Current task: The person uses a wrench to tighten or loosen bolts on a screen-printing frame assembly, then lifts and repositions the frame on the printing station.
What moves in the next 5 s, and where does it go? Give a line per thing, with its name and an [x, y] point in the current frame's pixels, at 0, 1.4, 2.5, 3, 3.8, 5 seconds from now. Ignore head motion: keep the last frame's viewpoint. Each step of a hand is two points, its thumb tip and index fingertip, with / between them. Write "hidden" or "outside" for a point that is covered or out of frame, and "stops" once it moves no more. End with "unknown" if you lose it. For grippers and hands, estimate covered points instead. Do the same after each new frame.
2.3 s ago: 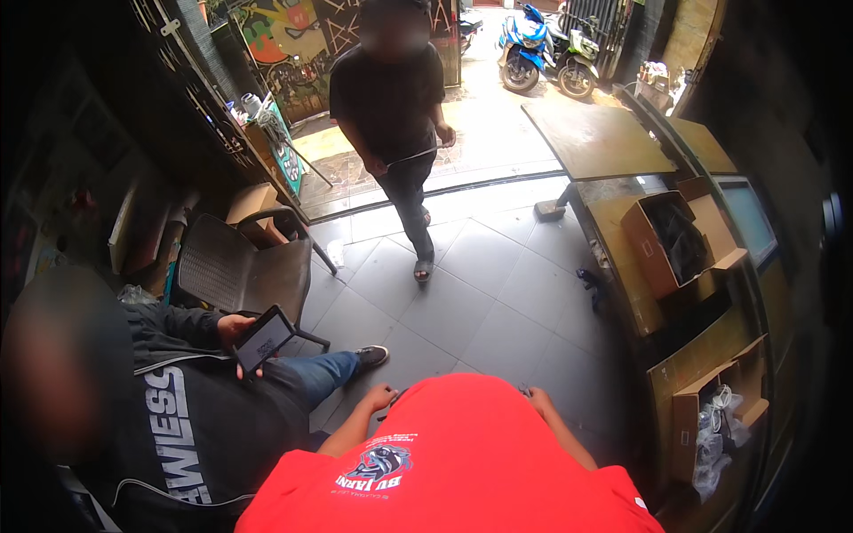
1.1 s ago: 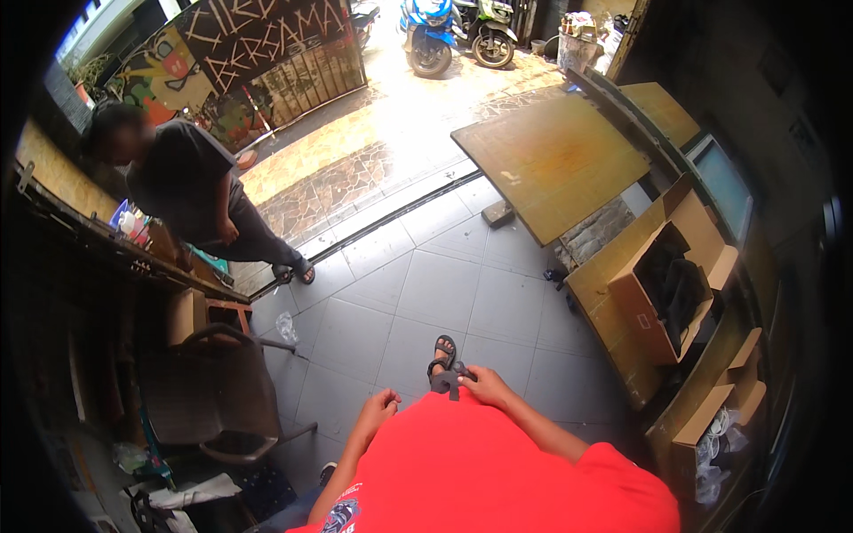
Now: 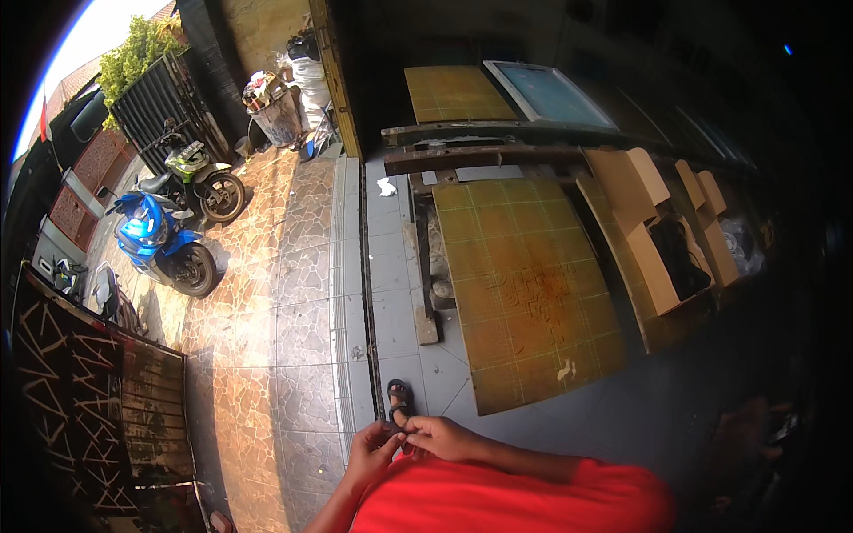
steel open-ended wrench: [396, 429] [322, 106] [422, 76] [470, 56] [502, 59] [516, 58]
left hand: [403, 436]/[400, 437] [321, 108]/[319, 109] [414, 46]/[412, 48] [403, 89]/[400, 91] [515, 68]/[519, 71] [527, 57]/[526, 59]
right hand: [409, 438]/[402, 440] [324, 106]/[325, 110] [419, 76]/[418, 76] [464, 55]/[466, 56] [501, 58]/[501, 60] [514, 61]/[514, 63]

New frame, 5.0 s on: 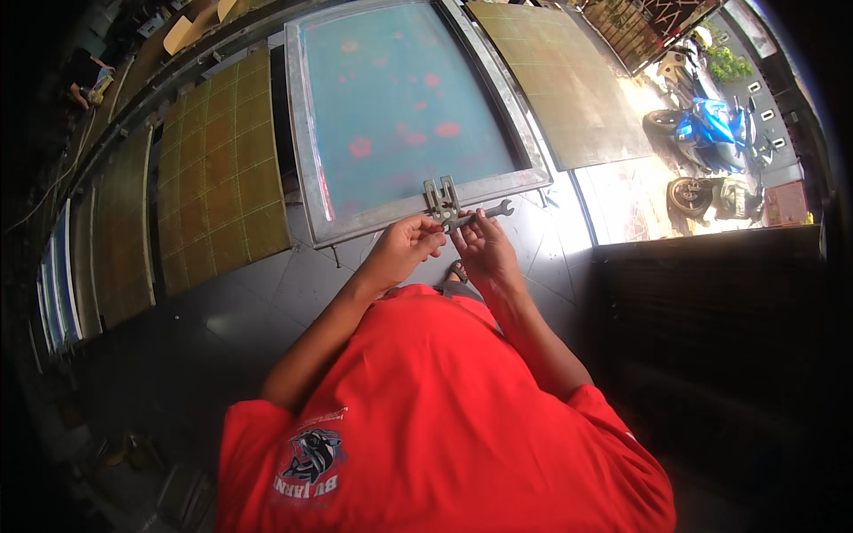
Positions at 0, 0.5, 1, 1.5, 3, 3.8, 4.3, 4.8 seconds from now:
steel open-ended wrench: [478, 216] [448, 252] [467, 233] [466, 232] [446, 165] [451, 235] [454, 222] [454, 140]
left hand: [438, 235]/[441, 234] [424, 235]/[424, 243] [364, 212]/[345, 192] [320, 211]/[303, 207] [316, 210]/[299, 206] [315, 210]/[297, 206] [318, 206]/[301, 205] [314, 205]/[295, 201]
right hand: [480, 212]/[478, 215] [465, 268]/[476, 239] [469, 248]/[469, 225] [467, 247]/[466, 222] [452, 170]/[450, 170] [452, 250]/[449, 225] [460, 236]/[451, 215] [453, 166]/[459, 158]

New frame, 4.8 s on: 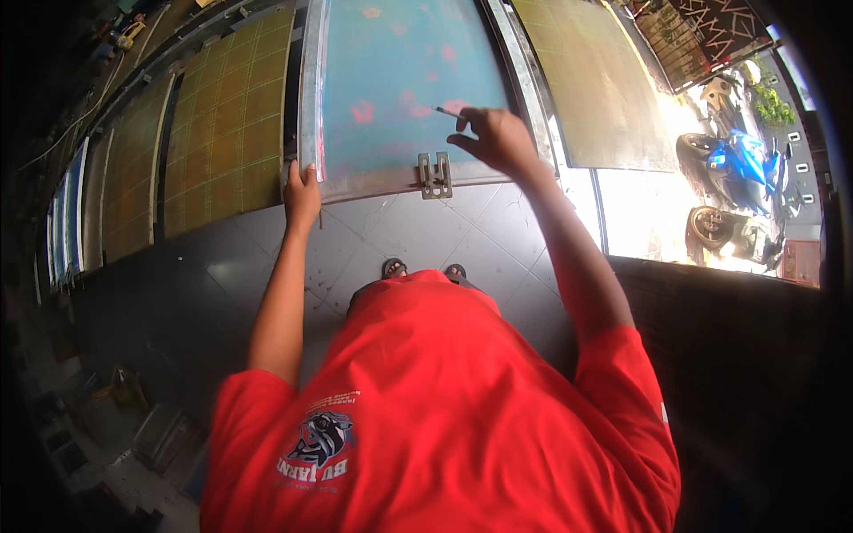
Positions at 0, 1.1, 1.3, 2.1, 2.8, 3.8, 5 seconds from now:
steel open-ended wrench: [457, 116] [447, 176] [449, 174] [452, 174] [441, 156] [452, 179] [443, 183]
left hand: [311, 165]/[295, 159] [423, 186]/[419, 181] [426, 183]/[420, 179] [429, 188]/[418, 174] [429, 197]/[406, 151] [429, 186]/[421, 179] [424, 196]/[416, 159]
right hand: [452, 143]/[461, 135] [450, 181]/[444, 174] [447, 181]/[447, 170] [449, 181]/[446, 171] [413, 191]/[445, 156] [446, 185]/[446, 175] [433, 193]/[449, 169]

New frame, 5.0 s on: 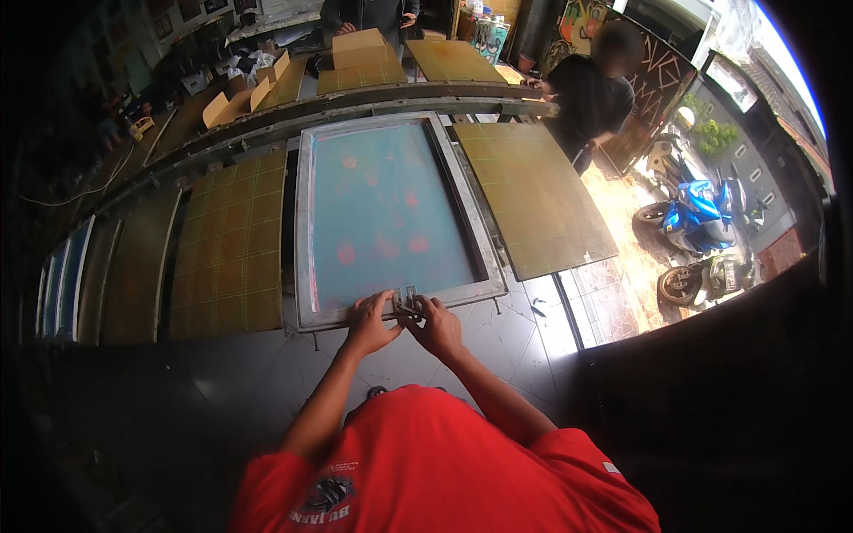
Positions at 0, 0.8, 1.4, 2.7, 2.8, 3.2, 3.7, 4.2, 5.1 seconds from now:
steel open-ended wrench: [414, 310] [522, 304] [528, 305] [528, 295] [530, 288] [535, 286] [532, 305] [533, 296] hidden
slotted metal clamp bracket: [405, 304] [494, 285] [494, 284] [499, 295] [502, 295] [505, 294] [505, 301] stops
right hand: [407, 319]/[418, 299] [480, 297]/[503, 285] [501, 294]/[510, 293] [517, 294]/[511, 294] [516, 291]/[512, 292] [519, 287]/[514, 288] [519, 300]/[517, 304] [519, 299]/[515, 296] [508, 292]/[517, 291]

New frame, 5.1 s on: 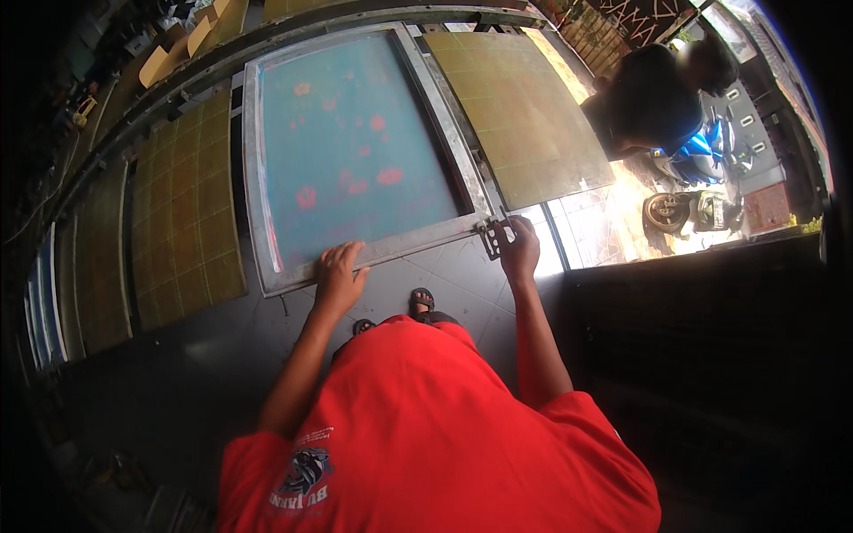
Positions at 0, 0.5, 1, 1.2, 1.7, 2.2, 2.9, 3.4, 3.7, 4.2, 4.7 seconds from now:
right hand: [497, 223]/[507, 221] [496, 225]/[499, 216] [488, 228]/[490, 218] [504, 225]/[509, 216] [504, 222]/[504, 220] [505, 225]/[504, 219] [494, 224]/[500, 215] [486, 228]/[492, 219] [491, 229]/[492, 219] [490, 226]/[484, 215] [486, 241]/[503, 221]

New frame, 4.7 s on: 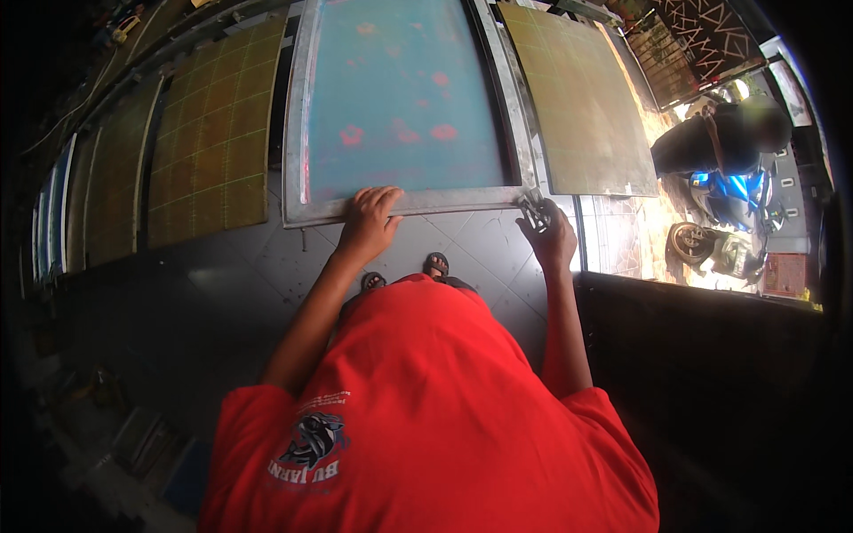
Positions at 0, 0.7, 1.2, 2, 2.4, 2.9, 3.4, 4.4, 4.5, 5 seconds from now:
steel open-ended wrench: hidden [565, 201] [560, 207] [556, 216] [555, 213] [556, 216] [557, 216] [586, 199] [599, 180] [590, 159]
slotted metal clamp bracket: [534, 212] [532, 204] [530, 206] [529, 214] [528, 212] [528, 215] [528, 214] [556, 188] [570, 175] [568, 162]
left hand: [399, 217]/[399, 192] [397, 216]/[398, 191] [419, 219]/[418, 188] [521, 209]/[522, 202] [527, 205]/[515, 201] [529, 204]/[511, 204] [521, 207]/[521, 198] [507, 189]/[499, 184] [513, 182]/[506, 178] [563, 154]/[559, 149]
right hand: [523, 221]/[545, 204] [540, 205]/[541, 202] [542, 206]/[540, 204] [538, 211]/[539, 208] [537, 209]/[536, 200] [536, 207]/[537, 197] [536, 206]/[536, 197] [571, 187]/[568, 182] [584, 173]/[582, 170] [582, 165]/[583, 162]

